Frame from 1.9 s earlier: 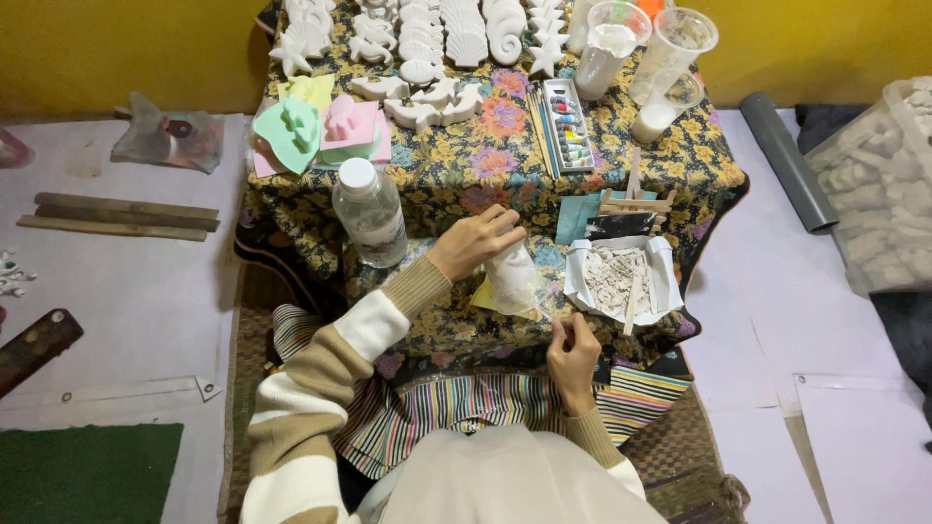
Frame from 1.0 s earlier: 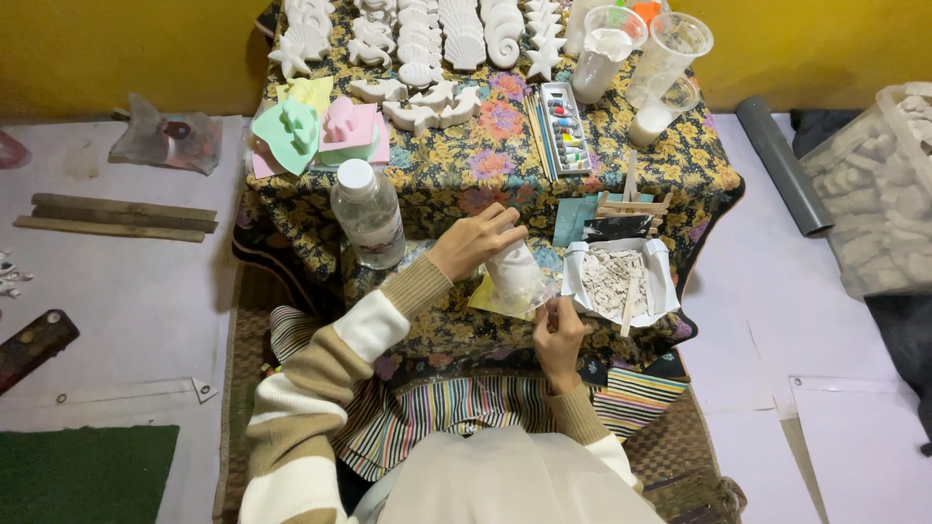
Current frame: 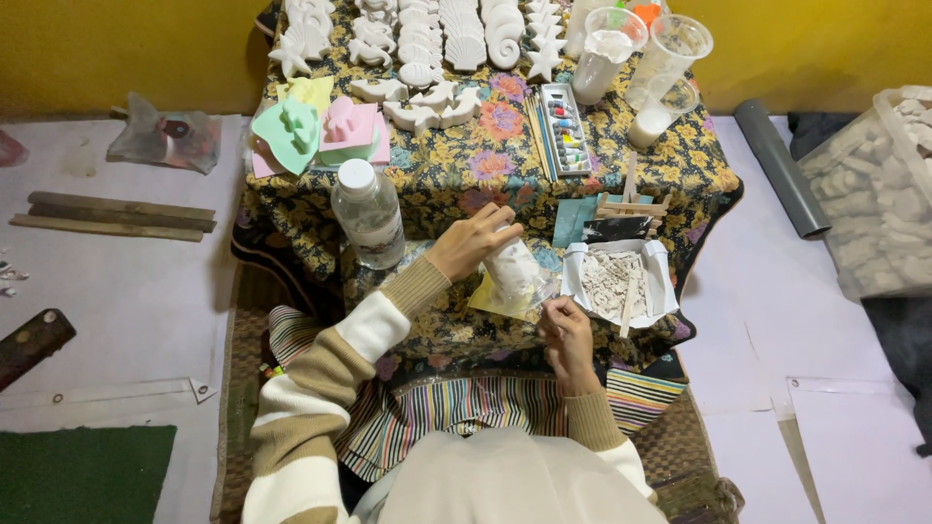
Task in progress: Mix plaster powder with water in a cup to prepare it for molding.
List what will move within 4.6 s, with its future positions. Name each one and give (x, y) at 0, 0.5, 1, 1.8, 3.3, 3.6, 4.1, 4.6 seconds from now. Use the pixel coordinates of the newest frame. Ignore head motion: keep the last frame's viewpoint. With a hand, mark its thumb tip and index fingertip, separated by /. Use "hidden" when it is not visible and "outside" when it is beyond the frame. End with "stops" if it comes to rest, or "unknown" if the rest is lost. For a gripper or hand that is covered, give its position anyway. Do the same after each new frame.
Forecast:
clear plastic spoon: (533, 294) (529, 290) (525, 288) (529, 290) (530, 287) (530, 288) (544, 311) (539, 305)
left hand: (496, 228)/(510, 235) (491, 225)/(513, 229) (490, 226)/(515, 223) (481, 225)/(522, 213) (499, 226)/(514, 229) (505, 222)/(518, 228) (503, 213)/(521, 222) (494, 212)/(505, 220)
right hand: (547, 307)/(549, 310) (532, 298)/(539, 301) (520, 290)/(524, 298) (534, 291)/(533, 290) (520, 284)/(522, 285) (533, 285)/(537, 294) (556, 327)/(560, 333) (556, 316)/(554, 327)

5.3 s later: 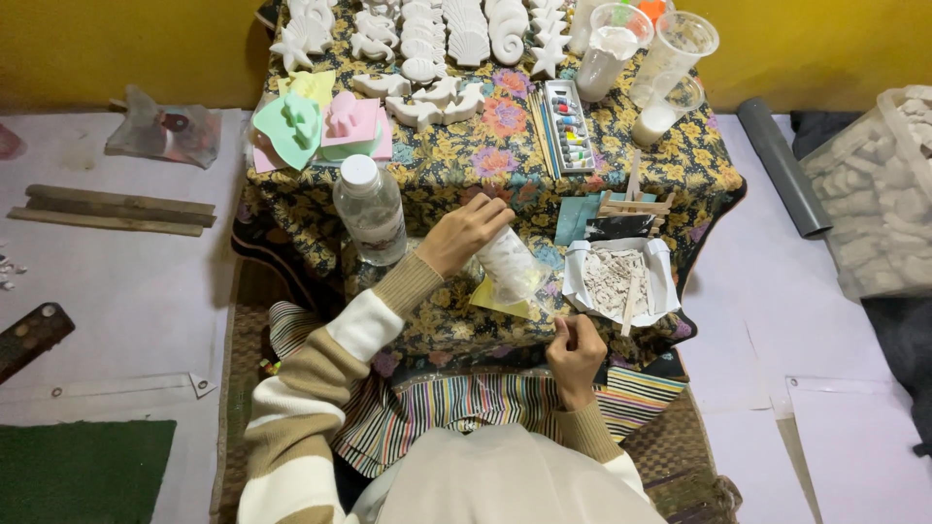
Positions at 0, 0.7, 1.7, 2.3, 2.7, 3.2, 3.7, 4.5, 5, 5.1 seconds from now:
clear plastic cup of plaster mix: (510, 263) (497, 254) (444, 251) (455, 262) (463, 277) (479, 273) (489, 264) stops
clear plastic spoon: (542, 307) (544, 299) (535, 293) (543, 246) (484, 273) (508, 269) (535, 290) (546, 281) (542, 299) (541, 298)
left hand: (494, 215)/(503, 219) (455, 234)/(476, 224) (475, 281)/(444, 243) (469, 283)/(446, 251) (480, 290)/(454, 252) (471, 281)/(472, 252) (473, 268)/(496, 240) (486, 238)/(509, 234) stops
right hand: (559, 315)/(559, 328) (562, 309)/(564, 323) (566, 297)/(570, 314) (572, 247)/(576, 257) (500, 274)/(505, 280) (519, 267)/(517, 271) (558, 295)/(558, 299) (573, 300)/(571, 301) (565, 309)/(561, 314) (569, 308)/(565, 314)

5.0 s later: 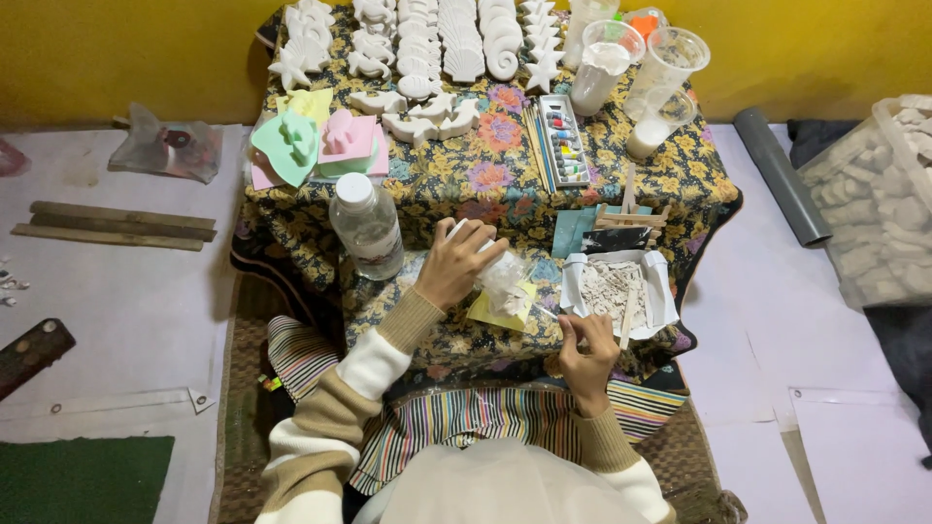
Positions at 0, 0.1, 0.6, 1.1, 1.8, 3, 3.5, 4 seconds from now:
clear plastic cup of plaster mix: (494, 269) (493, 270) (495, 273) (490, 266) (490, 276) (439, 258) stops
left hand: (484, 245)/(509, 237) (483, 246)/(508, 238) (483, 251)/(507, 244) (471, 256)/(498, 239) (472, 282)/(486, 254) (467, 281)/(421, 243) (460, 322)/(445, 308) (477, 307)/(473, 292)

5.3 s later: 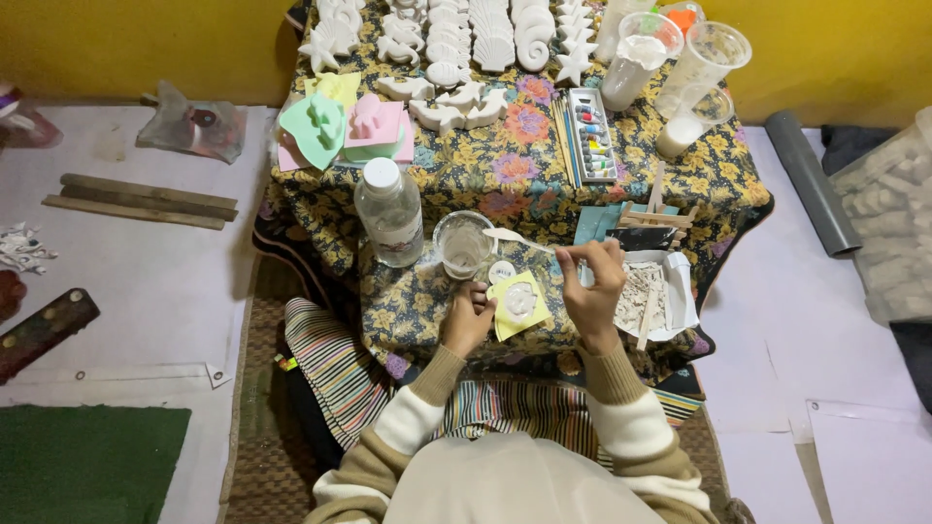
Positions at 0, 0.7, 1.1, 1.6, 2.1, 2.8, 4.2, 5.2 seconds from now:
clear plastic spoon: (523, 240) (467, 262) stops
small round white plaster piece: (501, 272) (502, 277) (487, 286) (475, 300) (482, 317) (491, 342) (521, 342) hidden
left hand: (492, 301)/(482, 291) (494, 300)/(492, 297) (492, 309)/(492, 306) (489, 314)/(488, 315) (496, 321)/(486, 308) (484, 314)/(477, 314) (493, 324)/(494, 321) (495, 317)/(494, 315)
right hand: (560, 246)/(558, 253) (563, 324)/(558, 312) (548, 299)/(546, 287) (534, 289)/(533, 270) (538, 292)/(535, 271) (546, 294)/(540, 275) (536, 288)/(535, 260) (543, 288)/(545, 258)

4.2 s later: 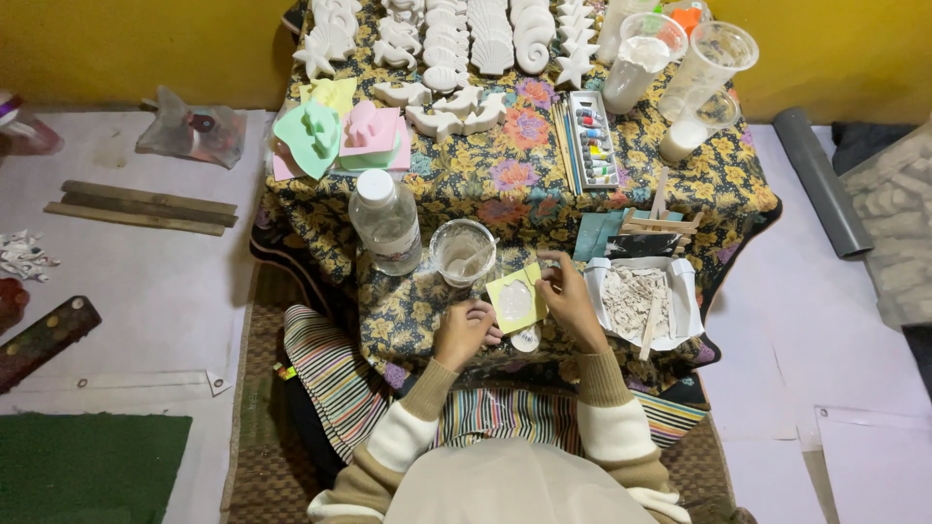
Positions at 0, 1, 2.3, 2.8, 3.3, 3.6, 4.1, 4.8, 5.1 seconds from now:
clear plastic cup of plaster mix: (463, 253) (463, 253) (461, 254) (466, 250) (482, 265) (496, 259) (500, 260) (495, 256) (490, 252)
clear plastic spoon: (467, 262) (467, 262) (467, 262) (475, 243) (522, 256) (560, 275) (572, 263) (570, 283) (568, 281)
small round white plaster piece: (524, 338) hidden (549, 298) stops
left hand: (497, 320)/(497, 317) (499, 313)/(498, 311) (472, 298)/(438, 287) (486, 265)/(461, 240) (488, 266)/(468, 240) (488, 264)/(483, 232) (493, 265)/(489, 231) (488, 256)/(481, 231) (490, 268)/(477, 236)
right hand: (540, 283)/(538, 256) (547, 283)/(549, 254) (517, 249)/(515, 228) (468, 236)/(469, 237) (572, 256)/(575, 260) (642, 284)/(641, 288) (639, 294)/(633, 300) (635, 304)/(627, 310) (636, 302)/(626, 304)

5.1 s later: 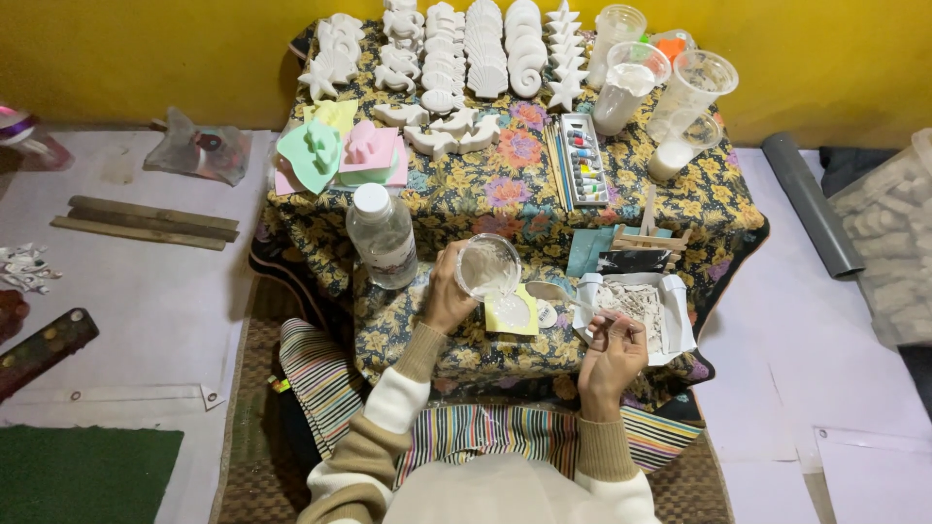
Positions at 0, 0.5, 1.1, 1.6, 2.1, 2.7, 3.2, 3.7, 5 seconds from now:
clear plastic cup of plaster mix: (486, 268) (488, 277) (494, 270) (492, 272) (493, 276) (458, 250) stops
clear plastic spoon: (562, 297) (563, 291) (562, 284) (556, 296) (556, 303) (538, 325) (532, 327) (538, 332) (543, 337)
left hand: (486, 284)/(474, 253) (490, 293)/(479, 259) (490, 280)/(479, 249) (484, 273)/(475, 251) (473, 275)/(473, 252) (488, 274)/(451, 241) (463, 318)/(433, 288) (487, 326)/(477, 312) (482, 320)/(472, 309)
right hand: (629, 318)/(619, 320) (623, 302)/(616, 304) (611, 290)/(607, 288) (607, 300)/(603, 299) (614, 311)/(609, 314) (579, 335)/(576, 337) (575, 360)/(576, 358) (573, 361)/(575, 360) (577, 373)/(576, 366)

